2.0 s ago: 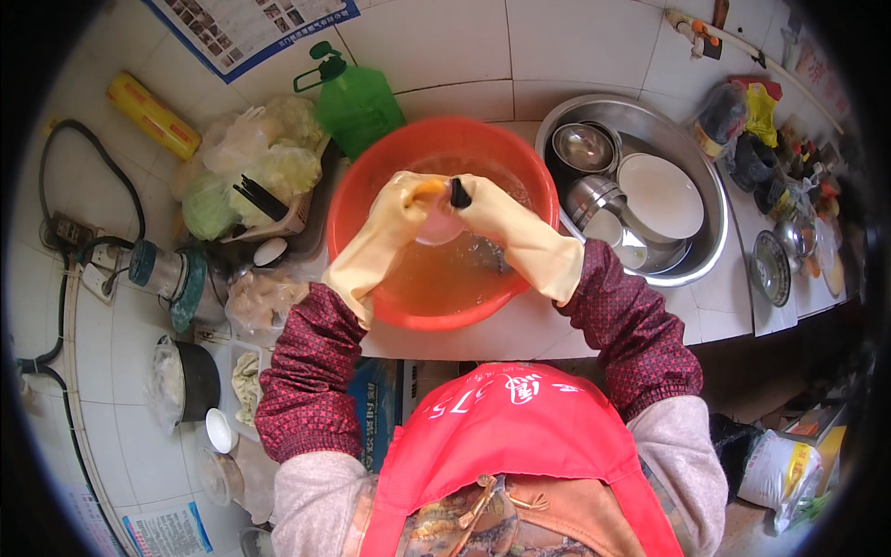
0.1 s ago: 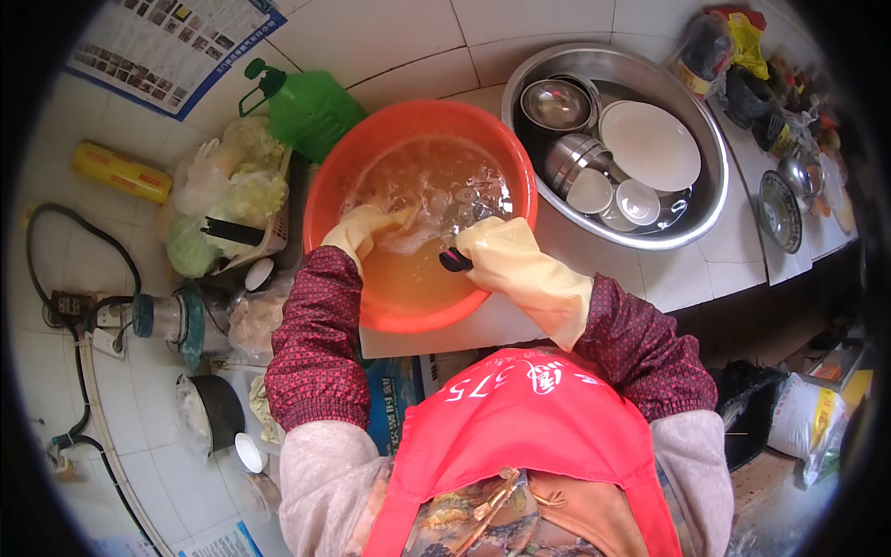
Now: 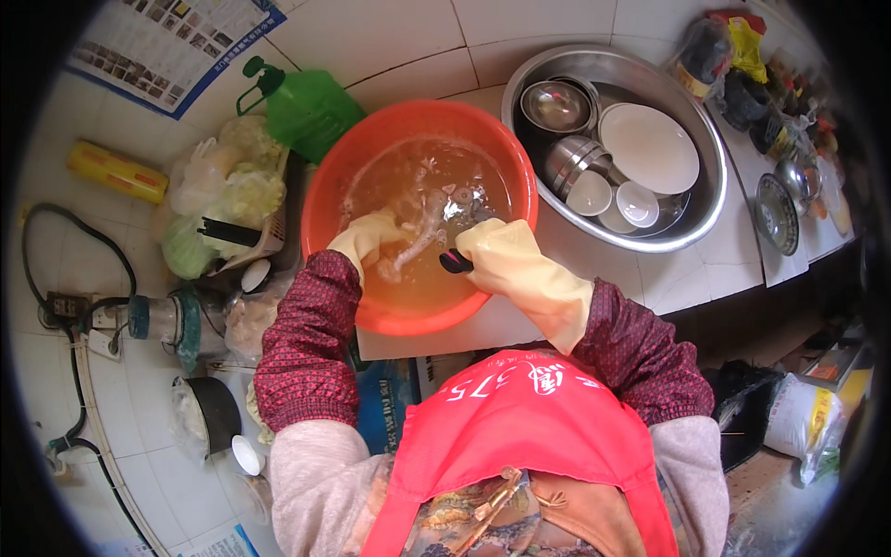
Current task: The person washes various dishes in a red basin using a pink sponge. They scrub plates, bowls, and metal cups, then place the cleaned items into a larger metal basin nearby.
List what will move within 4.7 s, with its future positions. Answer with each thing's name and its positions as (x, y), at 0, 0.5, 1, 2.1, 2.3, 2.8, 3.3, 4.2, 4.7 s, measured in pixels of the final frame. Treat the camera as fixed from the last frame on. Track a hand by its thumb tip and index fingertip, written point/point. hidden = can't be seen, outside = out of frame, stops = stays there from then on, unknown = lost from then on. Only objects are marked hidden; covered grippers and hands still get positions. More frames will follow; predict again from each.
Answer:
pink and black sponge: (454, 260) (457, 259) (443, 204) (427, 182) (432, 185) (431, 194) (448, 256) (454, 250) (458, 247)
small white dish: hidden hidden (431, 244) (415, 211) (414, 189) (414, 200) (502, 122) (531, 146) (531, 146)
left hand: (413, 241)/(401, 223) (433, 298)/(438, 288) (423, 218)/(426, 210) (399, 175)/(407, 167) (403, 180)/(413, 176) (392, 176)/(413, 182) (496, 105)/(498, 106) (406, 193)/(400, 176) (439, 222)/(428, 216)
right hand: (473, 267)/(474, 259) (468, 263)/(472, 255) (437, 222)/(435, 189) (412, 199)/(407, 197) (412, 204)/(406, 207) (407, 219)/(405, 221) (472, 248)/(464, 243) (486, 250)/(479, 245) (485, 246)/(478, 244)

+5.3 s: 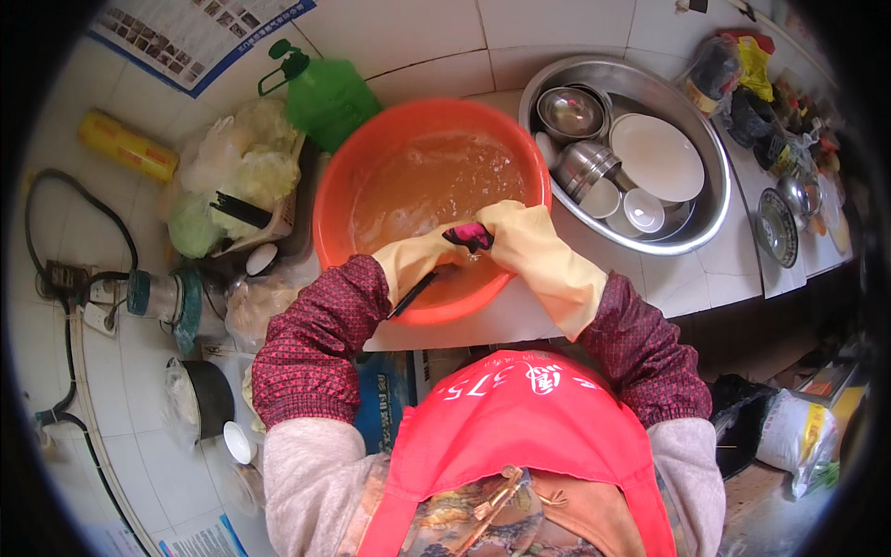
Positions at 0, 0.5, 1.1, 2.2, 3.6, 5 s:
pink and black sponge: (469, 235) (422, 292) (413, 228) (445, 226) (483, 225) (486, 216)
black chopsticks: (418, 288) (423, 281) (434, 211) (363, 156) (540, 143) (533, 133)
left hand: (477, 256)/(484, 244) (435, 200)/(452, 210) (362, 172)/(387, 168) (384, 162)/(412, 188) (520, 140)/(510, 127) (397, 169)/(395, 172)
right hand: (492, 235)/(488, 231) (430, 284)/(416, 252) (426, 230)/(427, 228) (445, 225)/(453, 222) (459, 231)/(463, 212) (466, 209)/(492, 216)

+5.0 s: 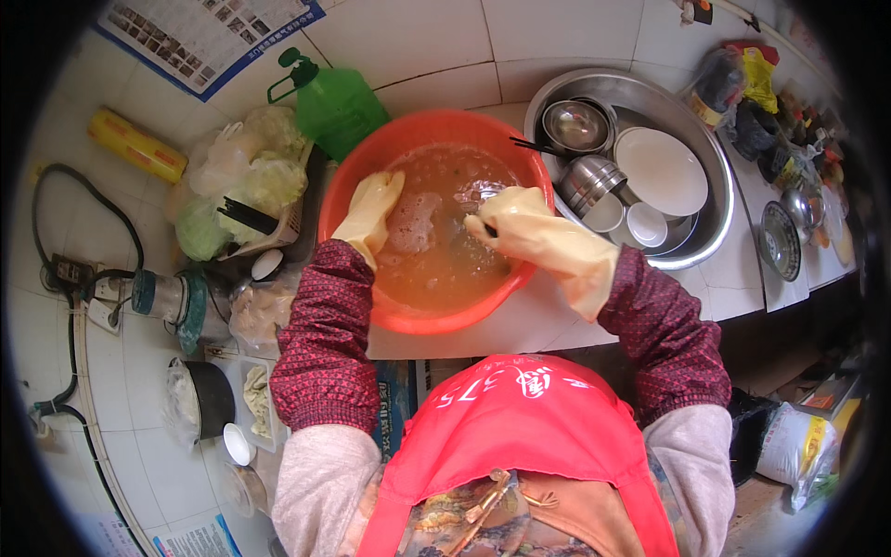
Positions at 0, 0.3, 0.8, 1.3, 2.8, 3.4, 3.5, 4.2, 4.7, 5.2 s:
pink and black sponge: (489, 230) (501, 232) (497, 231) (479, 220) (434, 253) stops
small white dish: (646, 224) (646, 224) (646, 224) (646, 224) (646, 218) (644, 145) stops
left hand: (403, 179)/(401, 182) (426, 243)/(416, 231) (484, 275)/(503, 261) (422, 234)/(437, 229) (391, 272)/(403, 245) (388, 273)/(405, 245) (388, 274)/(405, 246) (403, 255)/(394, 256) (406, 255)/(397, 256) (409, 255)/(404, 255)
right hand: (470, 221)/(496, 228) (483, 223)/(510, 232) (487, 225)/(507, 229) (493, 238)/(500, 232) (661, 231)/(666, 231) (659, 209)/(665, 221) (664, 225)/(670, 233) (645, 233)/(648, 236) (655, 211)/(652, 222) (499, 163)/(486, 207)

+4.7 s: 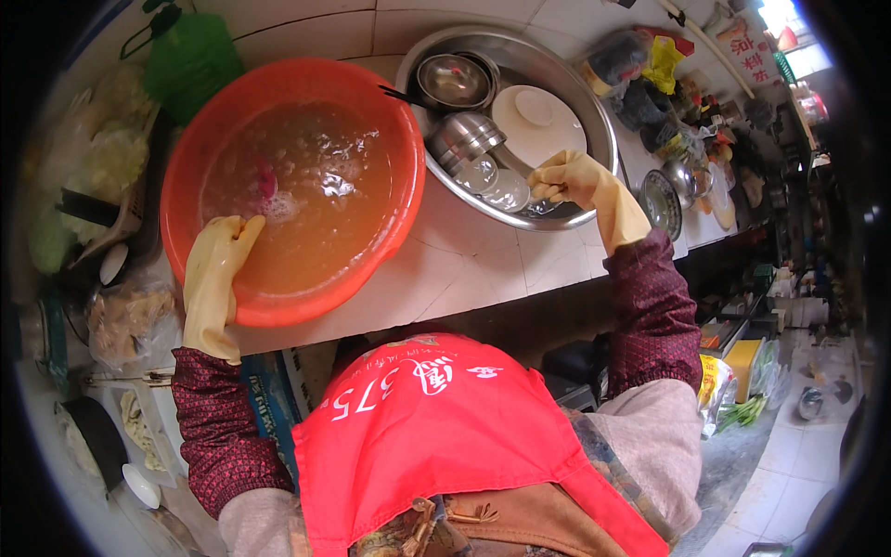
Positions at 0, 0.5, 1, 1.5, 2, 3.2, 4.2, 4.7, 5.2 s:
stack of steel bowls: (464, 141) (464, 141) (464, 141) (464, 141) (464, 141) (464, 141) (484, 146) (537, 121) (541, 87)
left hand: (256, 230)/(247, 233) (261, 230)/(254, 230) (266, 217)/(261, 220) (261, 221)/(264, 222) (246, 205)/(245, 216) (260, 233)/(257, 269) (249, 218)/(250, 250) (499, 187)/(479, 191) (518, 165)/(497, 164)
right hand: (533, 171)/(528, 182) (369, 116)/(348, 168) (356, 208)/(365, 192) (291, 157)/(303, 194) (410, 123)/(428, 144) (539, 185)/(533, 178) (490, 128)/(480, 101) (537, 111)/(530, 83) (545, 94)/(540, 90)

